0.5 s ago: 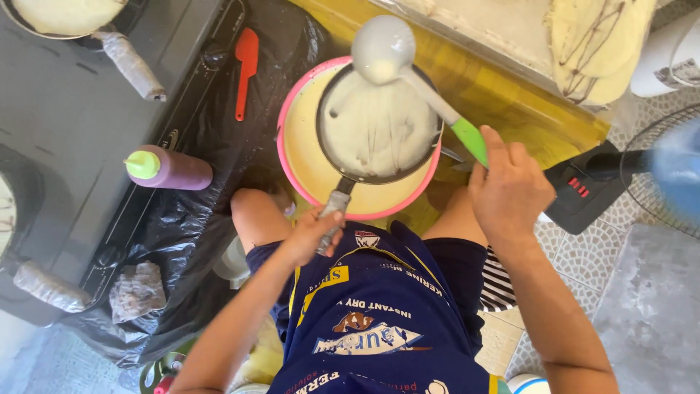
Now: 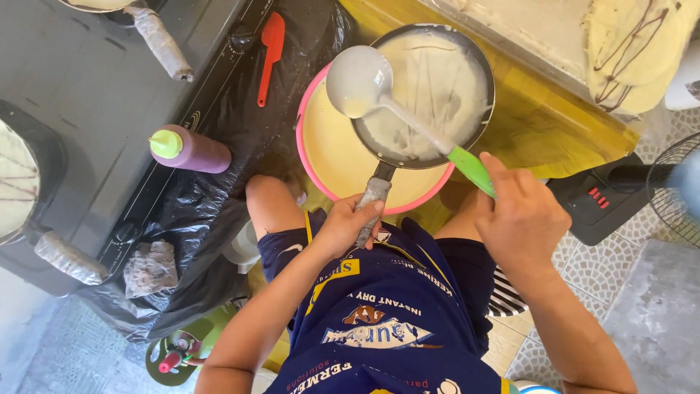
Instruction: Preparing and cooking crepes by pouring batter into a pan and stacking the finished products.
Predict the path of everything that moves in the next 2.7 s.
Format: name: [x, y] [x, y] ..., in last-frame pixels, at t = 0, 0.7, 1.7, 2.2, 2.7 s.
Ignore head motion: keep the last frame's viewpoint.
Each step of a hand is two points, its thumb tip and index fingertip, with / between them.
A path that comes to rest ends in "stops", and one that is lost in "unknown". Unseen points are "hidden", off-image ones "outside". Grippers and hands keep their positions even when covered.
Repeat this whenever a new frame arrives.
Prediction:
black crepe pan with wrapped handle: [422, 96] [373, 116] [383, 123] [372, 108] [364, 120]
ladle with green handle: [402, 115] [440, 168] [423, 195] stops
left hand: [381, 203]/[380, 215] [307, 191]/[278, 199] [308, 187]/[304, 194] [316, 179]/[310, 193] [345, 196]/[338, 199]
right hand: [496, 184]/[489, 156] [477, 203]/[472, 189] [427, 210]/[434, 198] [444, 251]/[446, 232] [125, 257]/[141, 239]

